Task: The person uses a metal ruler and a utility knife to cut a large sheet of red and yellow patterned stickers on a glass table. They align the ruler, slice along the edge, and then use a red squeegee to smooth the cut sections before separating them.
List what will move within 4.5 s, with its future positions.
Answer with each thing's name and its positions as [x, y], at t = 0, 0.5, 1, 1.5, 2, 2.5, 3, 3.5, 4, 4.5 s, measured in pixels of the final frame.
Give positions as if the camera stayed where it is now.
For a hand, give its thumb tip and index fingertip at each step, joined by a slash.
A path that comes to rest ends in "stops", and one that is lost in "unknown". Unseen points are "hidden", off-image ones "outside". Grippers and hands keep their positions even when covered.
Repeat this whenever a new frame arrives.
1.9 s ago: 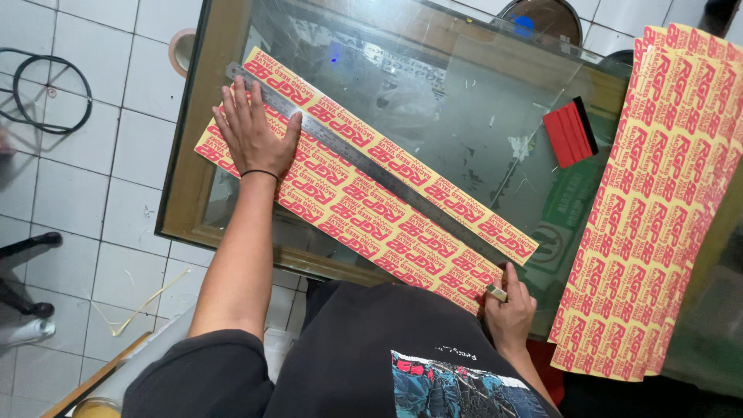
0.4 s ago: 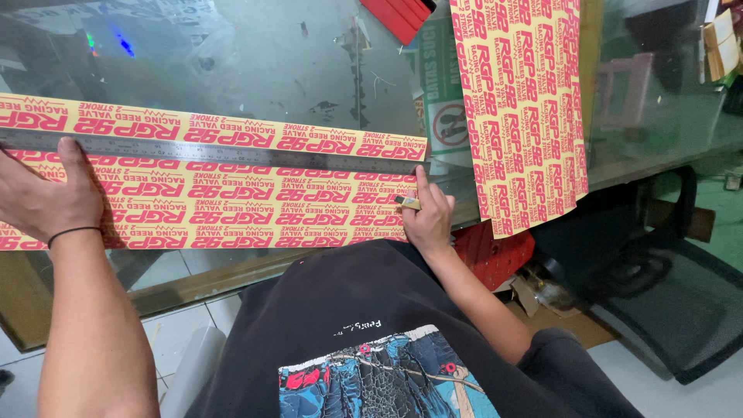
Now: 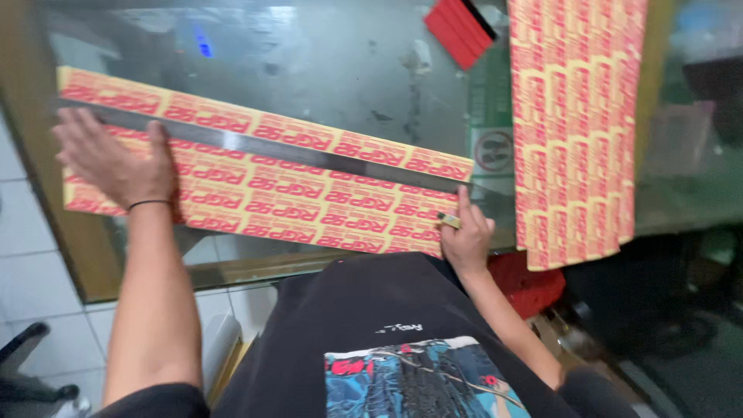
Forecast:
metal ruler: [261, 147] [273, 150] [273, 150] [256, 153] [261, 157] [256, 156] [250, 155] [258, 151] [245, 147] [241, 153]
utility knife: [449, 221] [453, 218] [453, 219] [395, 152] [107, 104] [89, 100] [78, 105] [157, 124] [195, 124] [193, 122]
red and yellow sticker sheet: [258, 180] [272, 182] [270, 183] [258, 188] [263, 193] [256, 192] [251, 192] [252, 187] [249, 191] [239, 189]
left hand: [155, 121]/[73, 108] [155, 126]/[79, 112] [158, 127]/[83, 114] [185, 141]/[76, 118] [165, 152]/[78, 116] [183, 150]/[77, 117] [186, 137]/[71, 112] [187, 133]/[78, 109] [203, 139]/[125, 125] [276, 158]/[190, 136]
right hand: [449, 222]/[462, 188] [452, 215]/[462, 189] [452, 216]/[463, 190] [389, 170]/[386, 147] [120, 114]/[133, 108] [105, 108]/[118, 105] [99, 107]/[119, 113] [179, 129]/[194, 128] [216, 139]/[231, 130] [215, 131]/[228, 126]

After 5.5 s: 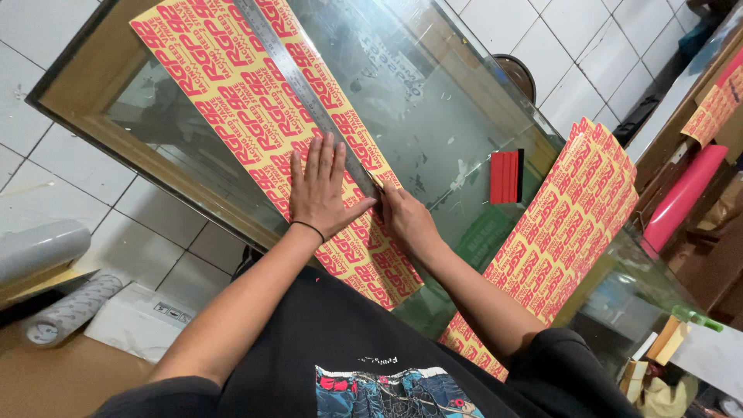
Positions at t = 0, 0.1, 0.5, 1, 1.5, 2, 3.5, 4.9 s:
metal ruler: [327, 128] [327, 128] [314, 92] [337, 126] [339, 132] [341, 134] [324, 109] [347, 157]
utility knife: [375, 181] [374, 181] [337, 108] [339, 106] [337, 106] [336, 105] [423, 233] [433, 269]
red and yellow sticker sheet: [290, 142] [289, 142] [277, 105] [288, 113] [290, 118] [290, 120] [272, 106] [288, 161]
left hand: [374, 201]/[342, 142] [373, 198]/[340, 139] [340, 140]/[306, 74] [371, 180]/[331, 115] [375, 184]/[329, 114] [376, 190]/[330, 114] [375, 193]/[334, 121] [262, 94]/[230, 61]
right hand: [383, 201]/[382, 183] [381, 197]/[381, 180] [349, 122]/[356, 129] [356, 122]/[355, 128] [348, 121]/[354, 127] [350, 122]/[354, 126] [418, 240]/[421, 227] [418, 278]/[430, 271]

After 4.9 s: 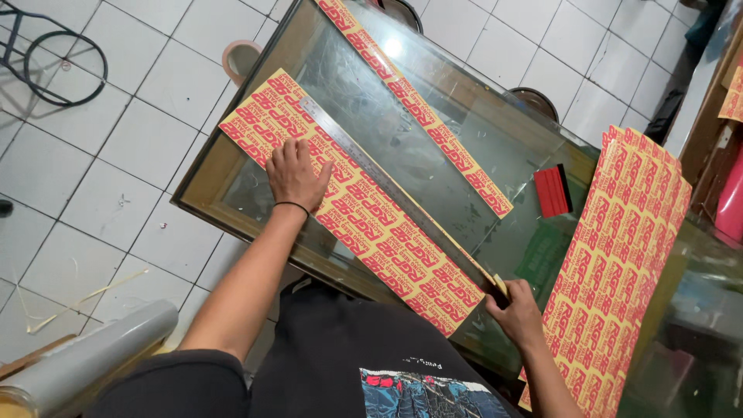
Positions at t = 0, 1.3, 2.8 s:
metal ruler: [401, 199] [356, 188] [358, 178]
utility knife: [500, 286] [472, 333] [460, 327]
red and yellow sticker sheet: [358, 209] [349, 203] [340, 193]
left hand: [331, 160]/[305, 140] [308, 132]/[268, 94] [313, 130]/[269, 94]
right hand: [489, 296]/[498, 288] [478, 321]/[480, 303] [476, 317]/[478, 300]

